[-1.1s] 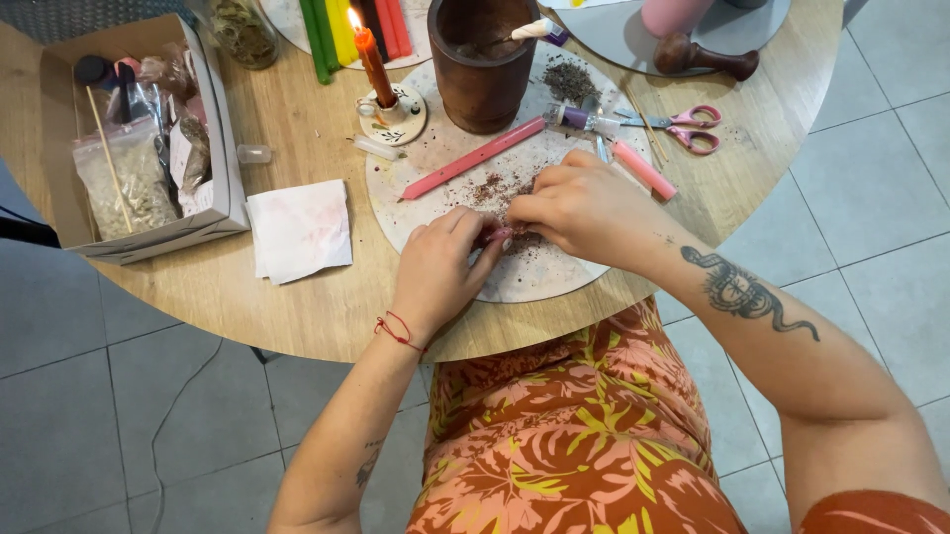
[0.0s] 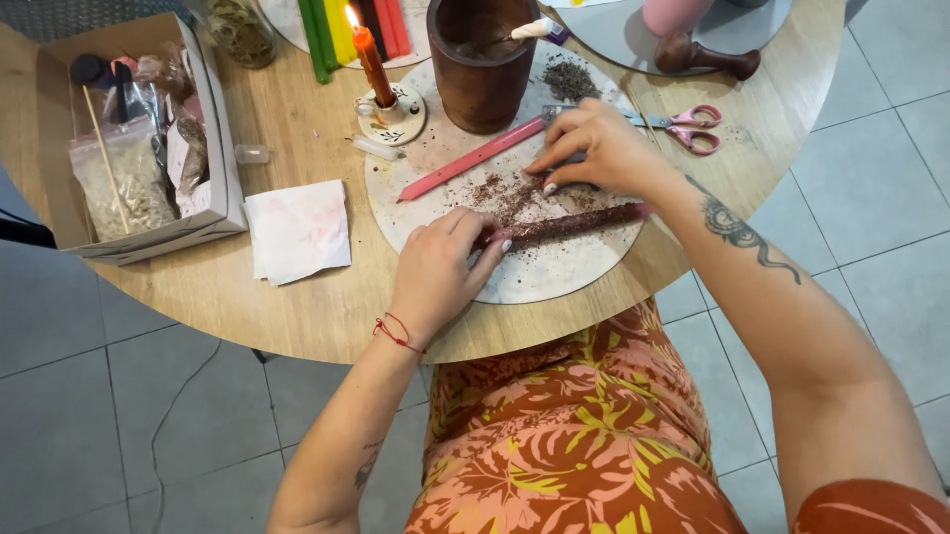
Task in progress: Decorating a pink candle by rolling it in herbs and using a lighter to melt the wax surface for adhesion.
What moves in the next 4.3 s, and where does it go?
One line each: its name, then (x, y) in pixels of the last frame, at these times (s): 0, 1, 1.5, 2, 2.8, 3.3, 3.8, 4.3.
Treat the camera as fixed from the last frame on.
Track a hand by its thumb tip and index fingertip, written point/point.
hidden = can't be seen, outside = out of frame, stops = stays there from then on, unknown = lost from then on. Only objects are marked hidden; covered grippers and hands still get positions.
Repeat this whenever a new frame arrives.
short pink candle: (646, 171) (646, 171) (646, 171) (642, 170) (638, 169) (636, 146) (642, 136) (527, 182)
herb-coated pink candle: (570, 225) (550, 231) (541, 233) (556, 229) (571, 223) (570, 222) (569, 220) (582, 216)
left hand: (503, 243)/(496, 230) (502, 242)/(494, 227) (500, 241)/(493, 229) (501, 242)/(494, 228) (499, 241)/(493, 230) (497, 244)/(492, 228) (502, 248)/(494, 224) (534, 200)/(539, 174)
right hand: (546, 190)/(538, 169) (528, 223)/(535, 213) (519, 224)/(528, 215) (542, 218)/(552, 209) (632, 172)/(650, 162) (635, 163)/(653, 152) (633, 161)/(652, 143) (626, 163)/(616, 154)

